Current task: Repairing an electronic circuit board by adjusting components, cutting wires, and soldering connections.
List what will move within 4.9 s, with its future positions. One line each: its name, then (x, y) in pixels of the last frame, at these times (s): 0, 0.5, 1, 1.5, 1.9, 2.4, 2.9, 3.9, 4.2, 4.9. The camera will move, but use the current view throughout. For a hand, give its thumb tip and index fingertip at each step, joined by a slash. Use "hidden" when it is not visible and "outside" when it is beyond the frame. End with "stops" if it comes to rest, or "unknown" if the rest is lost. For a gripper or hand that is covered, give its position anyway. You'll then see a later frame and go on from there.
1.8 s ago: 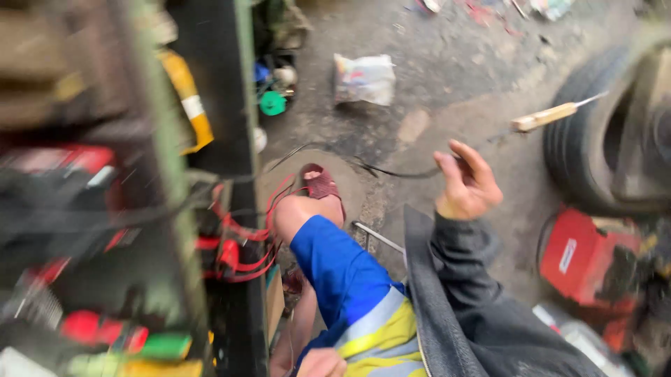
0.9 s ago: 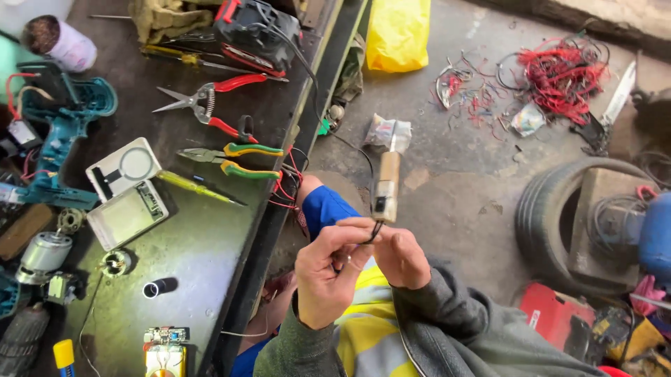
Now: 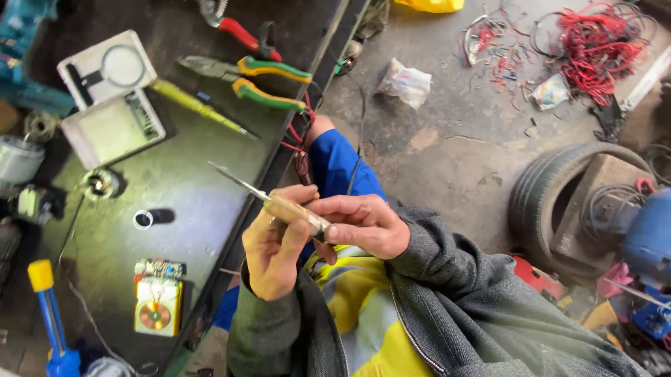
wooden-handled soldering iron: (281, 207) (114, 273) (124, 292) (120, 303) (131, 300) (158, 295) (160, 297) (177, 294) (188, 283) (218, 275)
metal tweezers: (276, 224) (120, 305) (128, 318) (124, 331) (134, 328) (151, 323) (151, 332) (172, 317) (191, 303) (222, 297)
left hand: (295, 226)/(307, 216) (123, 274)/(155, 244) (131, 296)/(150, 265) (127, 301)/(144, 275) (142, 301)/(160, 276) (165, 300)/(184, 276) (164, 310)/(185, 282) (199, 288)/(213, 290) (211, 280)/(224, 270) (249, 270)/(252, 277)
right hand: (331, 233)/(308, 206) (272, 255)/(256, 235) (264, 251)/(259, 249) (286, 237)/(268, 251) (277, 276)/(261, 259) (263, 268)/(265, 268) (265, 265)/(269, 265) (268, 271)/(274, 274) (262, 281)/(243, 258) (273, 268)/(255, 258)

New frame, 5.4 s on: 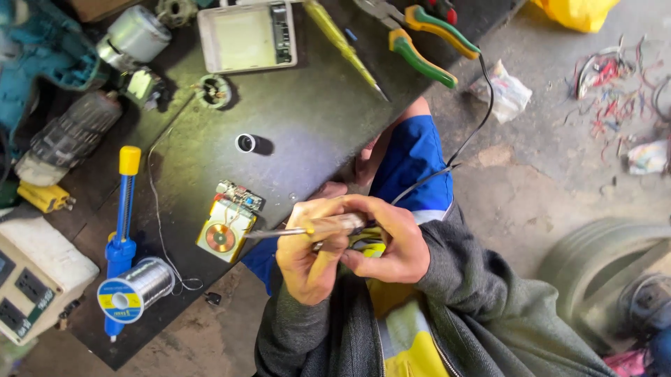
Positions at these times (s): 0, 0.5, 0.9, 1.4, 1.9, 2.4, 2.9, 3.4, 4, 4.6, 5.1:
wooden-handled soldering iron: (317, 227) (403, 227) (357, 236) (335, 182) (349, 166) (354, 167) (349, 168) (338, 171) (310, 216) (304, 219) (300, 220)
metal tweezers: (320, 246) (386, 273) (349, 256) (189, 323) (183, 179) (191, 145) stops
strand of solder wire: (158, 218) (158, 218) (158, 218) (158, 218) (158, 218) (162, 180) (166, 142) (193, 241) (181, 252) (170, 252) (169, 253)
left hand: (345, 233)/(347, 232) (404, 262)/(395, 267) (375, 268)/(366, 248) (199, 317)/(204, 294) (168, 205)/(157, 188) (159, 151)/(152, 141) (144, 155)/(143, 149) (172, 254)/(164, 248) (216, 239)/(212, 240) (218, 233)/(217, 235) (223, 227)/(222, 231)
right hand: (341, 255)/(345, 204) (432, 294)/(448, 254) (377, 272)/(363, 226) (341, 182)/(348, 169) (357, 165)/(360, 153) (361, 166)/(363, 154) (356, 169)/(357, 157) (343, 173)/(345, 159) (306, 219)/(308, 207) (295, 222)/(300, 211) (288, 224)/(296, 215)

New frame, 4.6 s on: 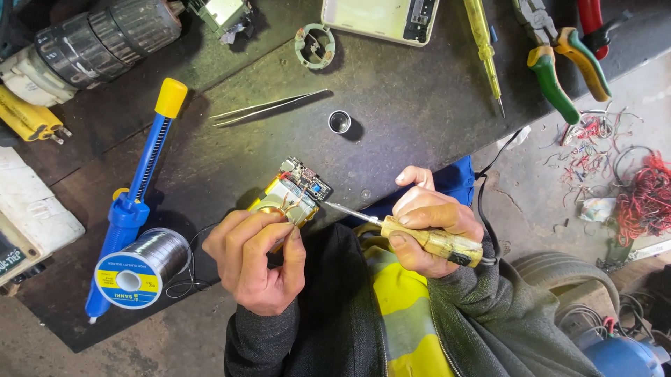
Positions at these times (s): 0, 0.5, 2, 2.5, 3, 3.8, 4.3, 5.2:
wooden-handled soldering iron: (407, 232) (397, 232) (391, 229) stops
strand of solder wire: (201, 230) (200, 231) (198, 245) stops
left hand: (291, 226)/(286, 228) (296, 219)/(292, 223) (300, 207)/(301, 221) stops
right hand: (391, 233)/(407, 224) (376, 231)/(396, 225) (370, 227)/(390, 222) (370, 227)/(388, 221) (370, 227)/(389, 221) (370, 224)/(388, 220) stops

